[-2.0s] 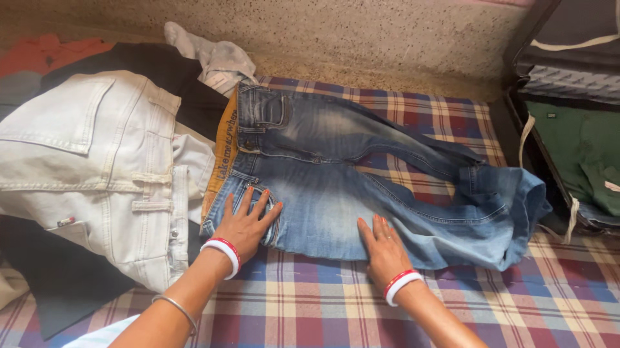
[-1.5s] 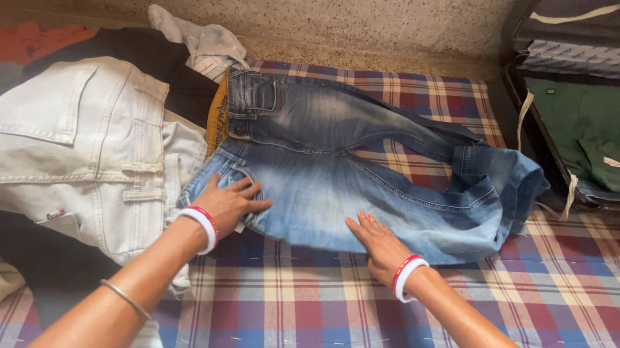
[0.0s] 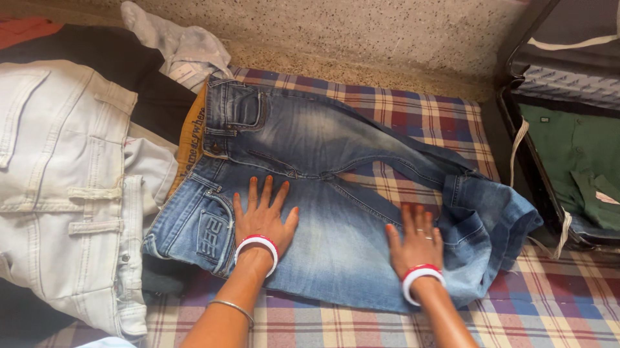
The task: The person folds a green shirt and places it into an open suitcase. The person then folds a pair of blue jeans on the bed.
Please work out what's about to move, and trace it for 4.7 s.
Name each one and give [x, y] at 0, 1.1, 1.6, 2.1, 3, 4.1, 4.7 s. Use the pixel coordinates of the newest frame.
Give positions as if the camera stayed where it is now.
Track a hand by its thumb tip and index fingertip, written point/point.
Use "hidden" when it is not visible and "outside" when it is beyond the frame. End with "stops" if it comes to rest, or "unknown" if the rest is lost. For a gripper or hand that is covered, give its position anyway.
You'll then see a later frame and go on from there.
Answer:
blue jeans: [325, 191] [330, 191] [323, 189] [330, 193] [328, 189] [339, 193] [343, 185]
left hand: [295, 211]/[284, 181] [334, 226]/[324, 191] [329, 226]/[323, 194] [318, 189]/[318, 158] [330, 177]/[332, 142] [360, 172]/[348, 147] [361, 171]/[349, 148]
right hand: [389, 224]/[409, 203] [418, 211]/[417, 207] [334, 227]/[338, 201] [342, 215]/[354, 185] [390, 169]/[386, 155] [430, 175]/[420, 149] [456, 141]/[463, 138]

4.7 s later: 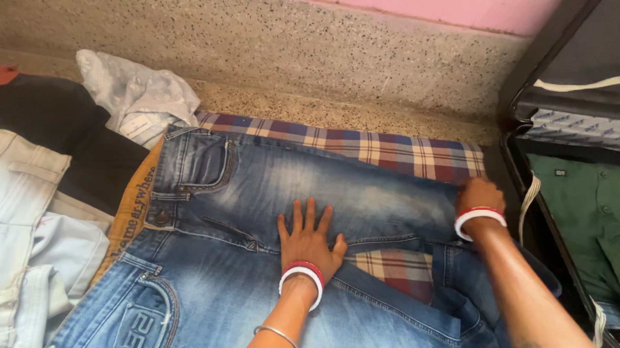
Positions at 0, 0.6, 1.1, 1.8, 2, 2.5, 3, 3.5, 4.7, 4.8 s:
blue jeans: [325, 246] [320, 252] [312, 251] [311, 241] [310, 240] [306, 233] [306, 226] [305, 243] [316, 331] [316, 338]
left hand: [341, 237]/[327, 206] [340, 236]/[327, 205] [323, 232]/[317, 205] [220, 171]/[222, 162] [217, 160]/[209, 131] [222, 155]/[216, 126] [219, 152]/[216, 139] [215, 172]/[212, 156] [132, 313]/[140, 305] [136, 310]/[138, 309]
right hand: [460, 190]/[469, 187] [396, 205]/[413, 186] [327, 210]/[325, 193] [329, 187]/[336, 186] [330, 179]/[348, 161] [336, 174]/[355, 159] [340, 171]/[348, 163] [346, 178]/[350, 175] outside/[342, 336] outside/[334, 334]

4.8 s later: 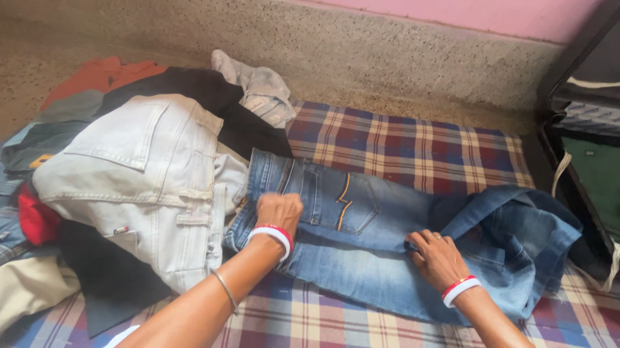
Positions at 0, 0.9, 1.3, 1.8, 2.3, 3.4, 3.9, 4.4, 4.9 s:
left hand: [286, 208]/[286, 209] [268, 241]/[277, 234] [263, 255]/[271, 250] [322, 228]/[300, 221] [319, 222]/[313, 191] [286, 172]/[281, 173] [314, 183]/[309, 175] [316, 182]/[316, 181] [311, 180]/[312, 181]
right hand: [412, 254]/[407, 238] [433, 284]/[426, 278] [412, 300]/[414, 291] [382, 252]/[391, 254] [393, 228]/[406, 208] [414, 196]/[412, 194] [404, 197]/[405, 195] [399, 199]/[396, 194] [396, 194]/[400, 193]

